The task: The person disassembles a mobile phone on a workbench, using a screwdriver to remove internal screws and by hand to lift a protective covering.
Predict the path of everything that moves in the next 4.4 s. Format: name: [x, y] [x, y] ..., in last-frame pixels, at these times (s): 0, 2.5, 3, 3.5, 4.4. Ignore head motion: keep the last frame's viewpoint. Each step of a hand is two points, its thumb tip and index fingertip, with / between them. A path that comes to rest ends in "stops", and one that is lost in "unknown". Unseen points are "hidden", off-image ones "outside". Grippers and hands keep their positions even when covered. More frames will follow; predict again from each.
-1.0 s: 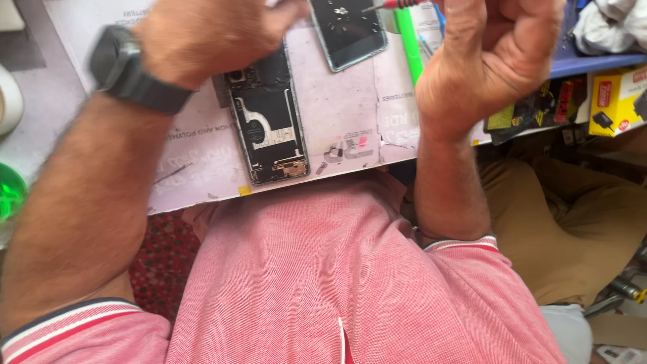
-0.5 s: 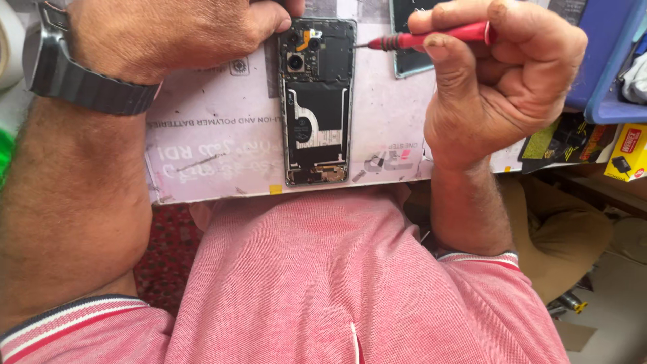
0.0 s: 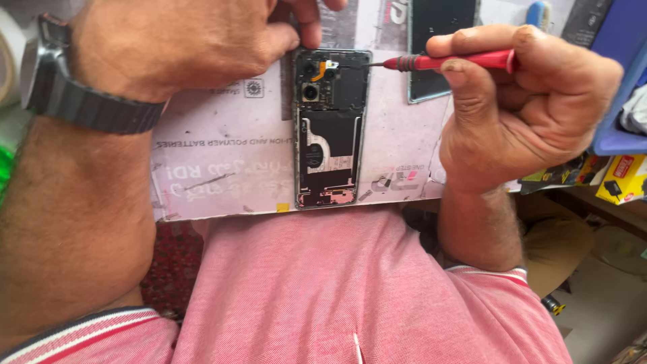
red precision screwdriver: [447, 62] [460, 69] [462, 73] [421, 119] [368, 153]
black protective film sheet: [336, 132] [336, 132] [336, 132] [336, 132] [330, 107]
left hand: [290, 31]/[304, 24] [303, 42]/[300, 36] [305, 39]/[299, 30] [306, 82]/[308, 72] [305, 140]/[306, 125]
right hand: [451, 51]/[475, 39] [477, 65]/[542, 44] [485, 75]/[551, 49] [368, 130]/[401, 91] [343, 136]/[347, 112]

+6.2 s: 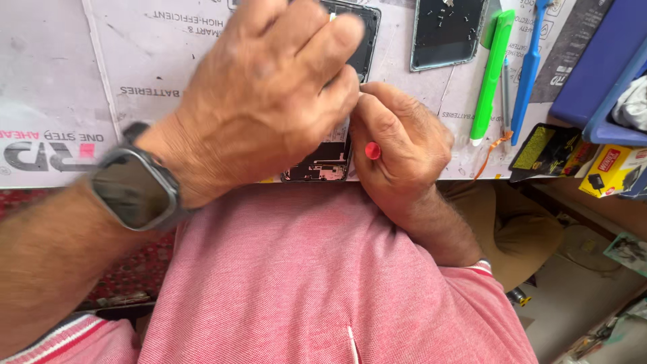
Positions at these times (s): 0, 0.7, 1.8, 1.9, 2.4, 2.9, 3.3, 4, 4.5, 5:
red precision screwdriver: [372, 151] [368, 170] [376, 173] [376, 172] [460, 161] [407, 135] [392, 128] [388, 125] [375, 125] [393, 109]
left hand: [333, 100]/[326, 78] [330, 107]/[340, 79] [340, 98]/[341, 98] [339, 96]/[340, 102] [335, 97]/[338, 98] [335, 105]/[336, 90] [323, 106]/[331, 87] [322, 111]/[332, 93] [304, 99]/[307, 81] [308, 66]/[328, 8]
right hand: [355, 107]/[359, 95] [336, 157]/[349, 119] [344, 156]/[354, 118] [344, 156]/[355, 119] [415, 151]/[431, 127] [383, 124]/[405, 112] [373, 116]/[388, 103] [370, 115]/[386, 102] [357, 122]/[370, 101] [366, 105]/[385, 80]

